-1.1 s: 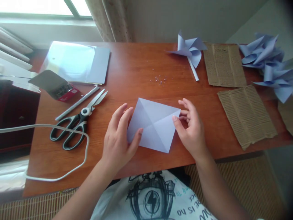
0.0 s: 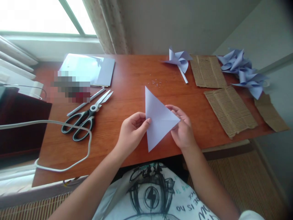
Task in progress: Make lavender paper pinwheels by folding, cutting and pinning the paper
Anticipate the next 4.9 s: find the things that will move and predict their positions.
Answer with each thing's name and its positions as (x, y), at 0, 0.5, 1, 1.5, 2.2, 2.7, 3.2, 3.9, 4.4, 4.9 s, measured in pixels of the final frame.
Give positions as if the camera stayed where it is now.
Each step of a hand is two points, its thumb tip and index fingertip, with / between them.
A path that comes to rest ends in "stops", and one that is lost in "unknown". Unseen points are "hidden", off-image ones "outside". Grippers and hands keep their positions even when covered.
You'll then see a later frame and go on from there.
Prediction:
square lavender paper sheet: (158, 119) (159, 113) (157, 111) (158, 111) (153, 117) (154, 121) (155, 121) (159, 123) (165, 119) (166, 120)
left hand: (154, 120)/(151, 120) (155, 115)/(154, 118) (152, 114)/(151, 117) (154, 113)/(155, 116) (156, 118)/(155, 120) (156, 119)/(161, 116) (151, 114)/(149, 107) (155, 119)/(155, 118) (157, 122)/(155, 119) (157, 120)/(156, 119)
right hand: (172, 112)/(167, 108) (164, 113)/(163, 112) (163, 114)/(163, 114) (169, 113)/(173, 100) (157, 117)/(151, 110) (156, 119)/(153, 110) (159, 118)/(158, 110) (162, 113)/(160, 112) (170, 108)/(170, 109) (170, 111)/(170, 110)

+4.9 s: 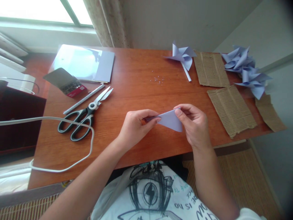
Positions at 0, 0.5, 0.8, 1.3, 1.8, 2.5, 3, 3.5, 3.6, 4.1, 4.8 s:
square lavender paper sheet: (170, 120) (169, 120) (169, 120) (169, 120) (168, 124) (165, 126) (163, 124) (160, 122) (160, 122) (157, 119) (157, 118)
black and white scissors: (88, 112) (88, 112) (88, 112) (88, 112) (88, 112) (88, 112) (88, 112) (88, 112) (88, 112) (88, 112) (94, 109)
left hand: (160, 119)/(160, 119) (161, 120)/(159, 119) (161, 119)/(159, 119) (160, 118)/(157, 120) (160, 120)/(160, 122) (162, 121)/(160, 123) (159, 118)/(157, 123) (155, 115)/(154, 119) (154, 115)/(154, 118) (150, 112)/(149, 116) (103, 109)/(101, 103)
right hand: (175, 111)/(174, 110) (173, 112)/(173, 112) (173, 111)/(173, 112) (174, 111)/(173, 111) (171, 111)/(169, 115) (167, 116)/(165, 118) (166, 114)/(164, 116) (166, 117)/(166, 122) (165, 118)/(167, 124) (165, 119)/(167, 125) (169, 119)/(169, 125)

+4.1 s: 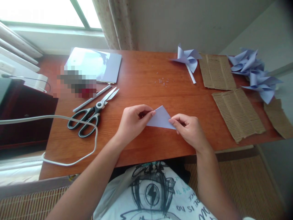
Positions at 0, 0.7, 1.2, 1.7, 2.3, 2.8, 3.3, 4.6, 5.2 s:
square lavender paper sheet: (161, 119) (160, 118) (168, 102) (159, 101) (150, 88) (144, 96) (142, 97) (143, 99) (145, 99)
black and white scissors: (96, 111) (101, 107) (148, 113) (159, 117) (165, 108) (178, 106) (169, 108) stops
left hand: (155, 112)/(153, 116) (109, 108)/(108, 102) (155, 107)/(153, 104) (170, 99)/(167, 101) (161, 86)/(158, 84) (156, 96)/(153, 98) (152, 95)/(149, 101) (154, 98)/(151, 103) (156, 99)/(154, 102)
right hand: (169, 120)/(171, 126) (173, 120)/(172, 126) (180, 111)/(176, 118) (171, 116)/(167, 121) (156, 125)/(162, 113) (176, 118)/(171, 107) (167, 121)/(164, 109) (178, 122)/(160, 116) (178, 121)/(159, 116)

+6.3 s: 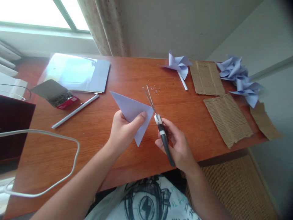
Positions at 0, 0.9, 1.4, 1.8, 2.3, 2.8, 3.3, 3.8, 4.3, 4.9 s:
square lavender paper sheet: (134, 113) (133, 113) (133, 113) (136, 112) (139, 107) (161, 113) (167, 118) (156, 122) (154, 126) (160, 127)
black and white scissors: (160, 125) (159, 123) (161, 121) (166, 115) (158, 116) (184, 111) (190, 118) (184, 121) (195, 113) (196, 111)
left hand: (146, 113)/(143, 118) (145, 112)/(142, 118) (144, 112)/(140, 118) (147, 111)/(144, 116) (153, 114)/(147, 99) (160, 125)/(153, 101) (165, 137)/(163, 106) (148, 111)/(151, 109) (150, 113)/(150, 114) (155, 119)/(155, 116)
right hand: (155, 140)/(156, 123) (154, 140)/(157, 121) (156, 135)/(158, 121) (157, 128)/(162, 115) (144, 132)/(160, 111) (169, 122)/(173, 116) (176, 125)/(179, 119) (169, 130)/(176, 118) (177, 121)/(188, 112) (179, 122)/(186, 112)

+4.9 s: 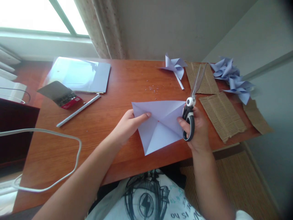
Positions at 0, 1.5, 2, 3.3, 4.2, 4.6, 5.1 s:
square lavender paper sheet: (158, 123) (154, 106) (148, 101) (133, 94) (143, 100) stops
black and white scissors: (190, 107) (185, 103) (183, 103) (166, 138) (163, 136) stops
left hand: (154, 114)/(153, 113) (158, 116)/(154, 115) (153, 111)/(151, 119) (142, 105)/(143, 112) (152, 113)/(152, 121) stops
right hand: (176, 118)/(182, 108) (170, 108)/(179, 102) (171, 110)/(175, 105) (164, 149)/(161, 136) (162, 147)/(159, 135) unknown

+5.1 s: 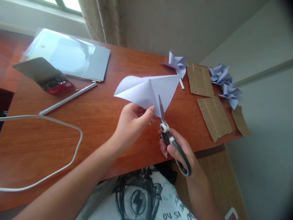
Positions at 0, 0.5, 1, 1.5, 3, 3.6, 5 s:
right hand: (167, 143)/(162, 131) (166, 143)/(161, 131) (167, 143)/(161, 131) (166, 144)/(160, 131) (164, 143)/(160, 132) (162, 143)/(160, 136) (159, 144)/(156, 133)

